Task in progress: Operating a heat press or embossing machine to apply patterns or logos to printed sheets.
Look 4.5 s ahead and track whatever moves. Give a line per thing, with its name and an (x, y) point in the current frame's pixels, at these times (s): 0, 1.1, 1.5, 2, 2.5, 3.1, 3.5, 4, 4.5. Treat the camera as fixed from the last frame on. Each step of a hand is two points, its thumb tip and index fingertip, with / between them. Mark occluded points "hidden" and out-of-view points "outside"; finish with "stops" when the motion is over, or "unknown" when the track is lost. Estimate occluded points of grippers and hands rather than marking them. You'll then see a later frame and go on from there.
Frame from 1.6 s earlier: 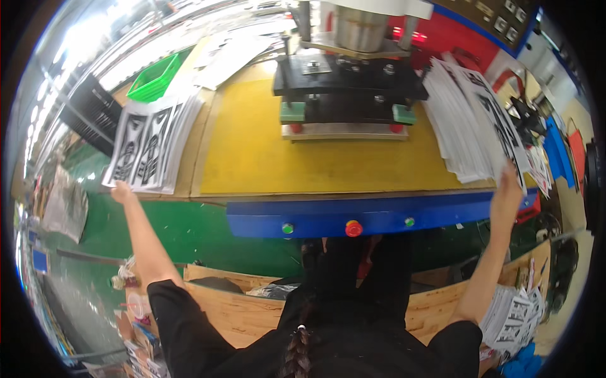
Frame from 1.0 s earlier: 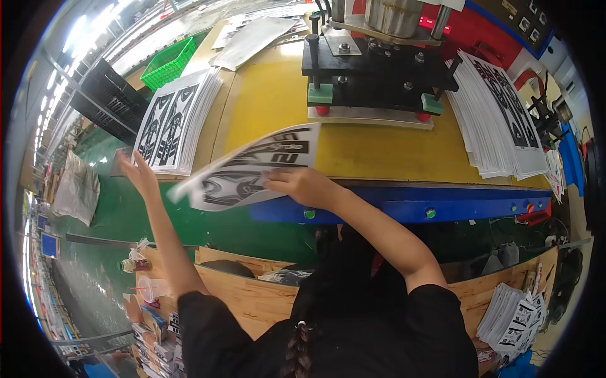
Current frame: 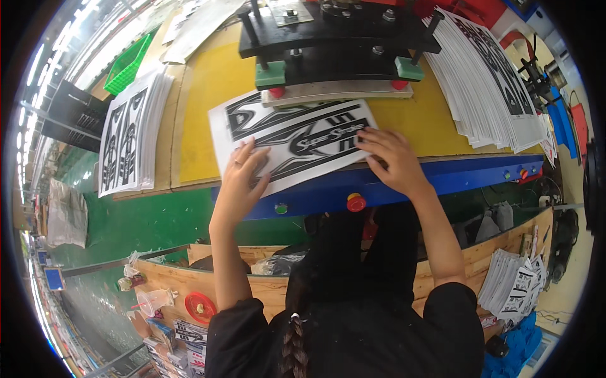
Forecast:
white sheet with black Super Stroke prints: (292, 134) (331, 117) (330, 117) (331, 115) (337, 113) (333, 115) (331, 115) (331, 121) (332, 114)
left hand: (267, 174)/(264, 152) (256, 146)/(261, 128) (253, 147)/(261, 128) (249, 149)/(256, 128) stops
right hand: (370, 156)/(361, 148) (414, 131)/(410, 108) (414, 132)/(409, 106) (411, 131)/(407, 107) (406, 128)/(404, 106) stops

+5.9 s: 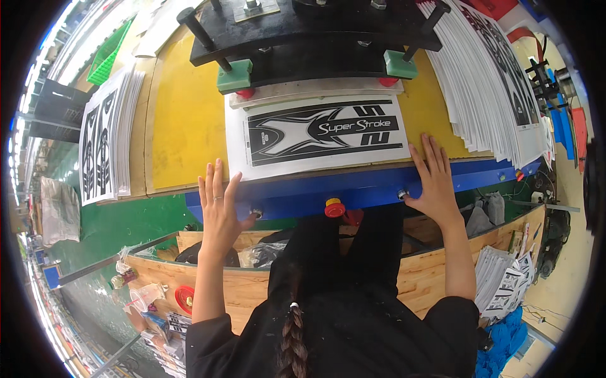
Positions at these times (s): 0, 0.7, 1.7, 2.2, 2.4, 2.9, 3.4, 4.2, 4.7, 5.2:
left hand: (250, 213)/(238, 174) (336, 347)/(348, 342) outside outside outside (260, 208)/(255, 184) (237, 164)/(230, 140) (243, 144)/(239, 122) (240, 144)/(238, 122) unknown
right hand: (408, 194)/(410, 143) (411, 158)/(419, 133) (409, 148)/(418, 128) unknown

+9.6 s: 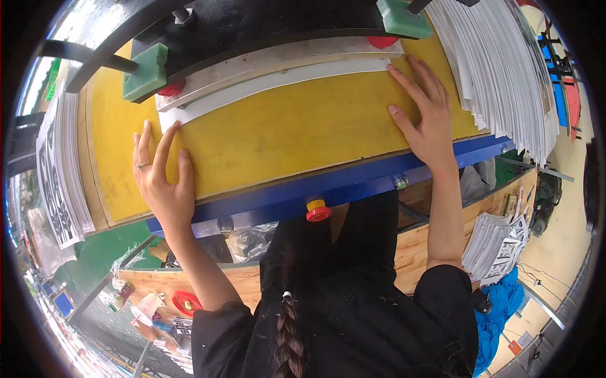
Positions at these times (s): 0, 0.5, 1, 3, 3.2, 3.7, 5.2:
left hand: (178, 153)/(175, 124) (179, 154)/(176, 125) (181, 153)/(177, 124) (233, 215)/(204, 182) (232, 211)/(204, 179) (245, 202)/(222, 186) (330, 195)/(333, 193)
right hand: (391, 106)/(390, 69) (392, 106)/(391, 69) (394, 105)/(393, 68) (399, 172)/(403, 121) (398, 170)/(403, 120) (394, 166)/(398, 129) (344, 194)/(324, 200)

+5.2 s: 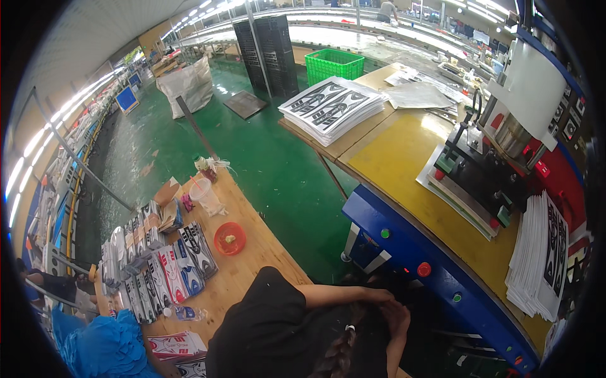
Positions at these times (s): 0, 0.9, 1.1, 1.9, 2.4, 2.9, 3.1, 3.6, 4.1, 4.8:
white sheet with black Super Stroke prints: (453, 205) (453, 205) (455, 210) (456, 211) (447, 227) (401, 212) (385, 202) (324, 83) (317, 99) (329, 107)
left hand: (391, 305)/(392, 308) (385, 307)/(383, 312) (384, 304)/(384, 308) (388, 303)/(388, 307) (407, 246)/(408, 254) (359, 195)/(364, 190) (347, 188)/(346, 183) (284, 72)/(285, 71) (281, 102)/(276, 98) (298, 108)/(281, 105)
right hand: (405, 306)/(390, 301) (480, 266)/(483, 255) (479, 255)/(486, 242) (449, 260)/(454, 255) (393, 313)/(394, 309) (387, 319)/(388, 316) (386, 321)/(388, 317) (388, 320)/(389, 317) (388, 321)/(388, 319) (410, 308)/(407, 304)

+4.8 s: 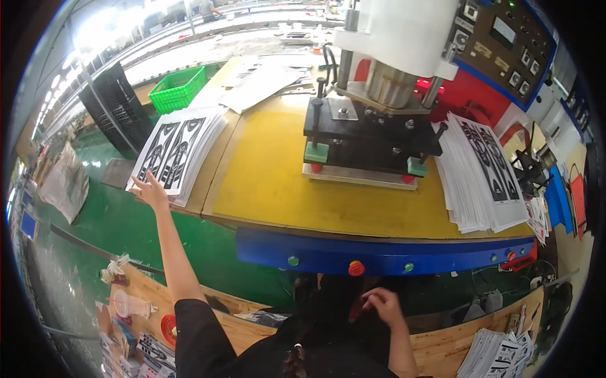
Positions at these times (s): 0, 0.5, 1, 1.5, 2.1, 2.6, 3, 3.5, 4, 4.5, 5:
white sheet with black Super Stroke prints: (490, 163) (488, 168) (416, 161) (302, 176) (215, 189) (226, 194) (248, 212) (346, 207) (355, 198) (335, 179) (343, 161)
left hand: (146, 171)/(132, 176) (224, 234)/(215, 219) (351, 295)/(343, 261) (364, 262)/(365, 238) (200, 206)/(192, 204) (170, 206)/(172, 209) (187, 195)/(189, 199) (267, 197)/(268, 187) (282, 211)/(287, 194) (268, 182)/(270, 168) (275, 179)/(275, 169)
right hand: (369, 298)/(364, 296) (479, 207)/(489, 190) (365, 296)/(373, 262) (292, 270)/(288, 251) (304, 312)/(299, 294) (330, 306)/(325, 289) (335, 294)/(328, 278) (381, 247)/(381, 230) (411, 222)/(415, 205) (401, 261)/(405, 254) outside

